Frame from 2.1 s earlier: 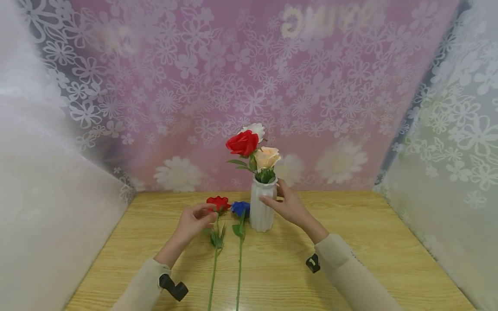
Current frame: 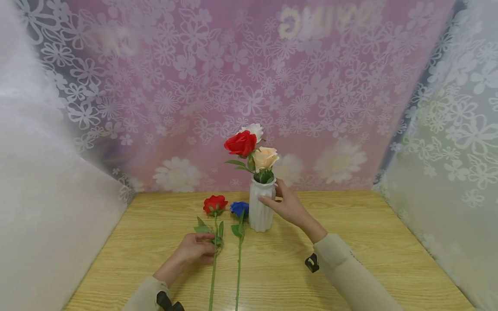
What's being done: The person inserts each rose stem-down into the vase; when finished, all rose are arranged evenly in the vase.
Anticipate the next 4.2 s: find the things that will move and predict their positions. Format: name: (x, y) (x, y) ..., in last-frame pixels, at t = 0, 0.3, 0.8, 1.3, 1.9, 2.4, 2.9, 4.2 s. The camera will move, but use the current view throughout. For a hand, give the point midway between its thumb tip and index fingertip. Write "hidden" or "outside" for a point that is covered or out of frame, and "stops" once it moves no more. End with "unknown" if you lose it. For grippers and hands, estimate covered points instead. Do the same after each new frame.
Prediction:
red rose: (215, 205) (202, 193) (173, 167) (156, 140) (128, 127) (115, 137) (133, 127) (178, 127)
left hand: (221, 243) (218, 232) (207, 205) (207, 177) (199, 153) (195, 151) (209, 149) (236, 158)

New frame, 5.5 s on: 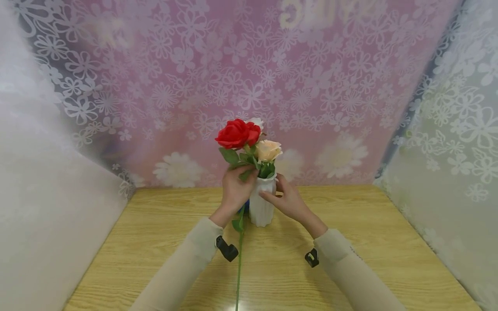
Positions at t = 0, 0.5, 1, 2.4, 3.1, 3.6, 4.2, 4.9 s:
blue rose: (245, 206) (245, 206) (245, 206) (245, 206) (245, 206) (240, 205) (223, 202) (188, 159)
left hand: (262, 169) (258, 165) (260, 166) (243, 206) (245, 239) (246, 241) (241, 236) (226, 193)

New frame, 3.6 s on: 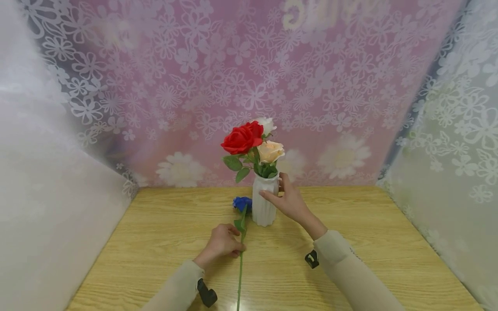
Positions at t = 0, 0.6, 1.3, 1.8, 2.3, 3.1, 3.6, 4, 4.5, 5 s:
blue rose: (242, 204) (226, 201) (191, 159) (157, 151) (139, 147) (189, 130) (221, 134) (218, 133) (219, 138) (223, 137)
left hand: (248, 241) (243, 236) (229, 193) (216, 178) (212, 161) (246, 160) (262, 165) stops

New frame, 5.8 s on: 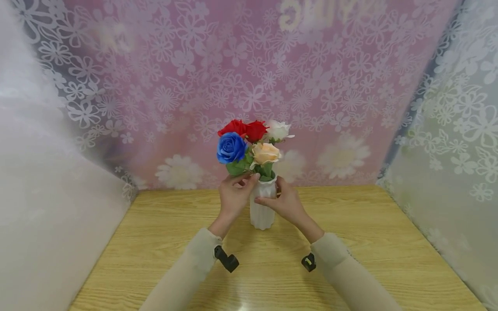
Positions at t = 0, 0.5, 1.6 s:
blue rose: (232, 148) (238, 152) (243, 153)

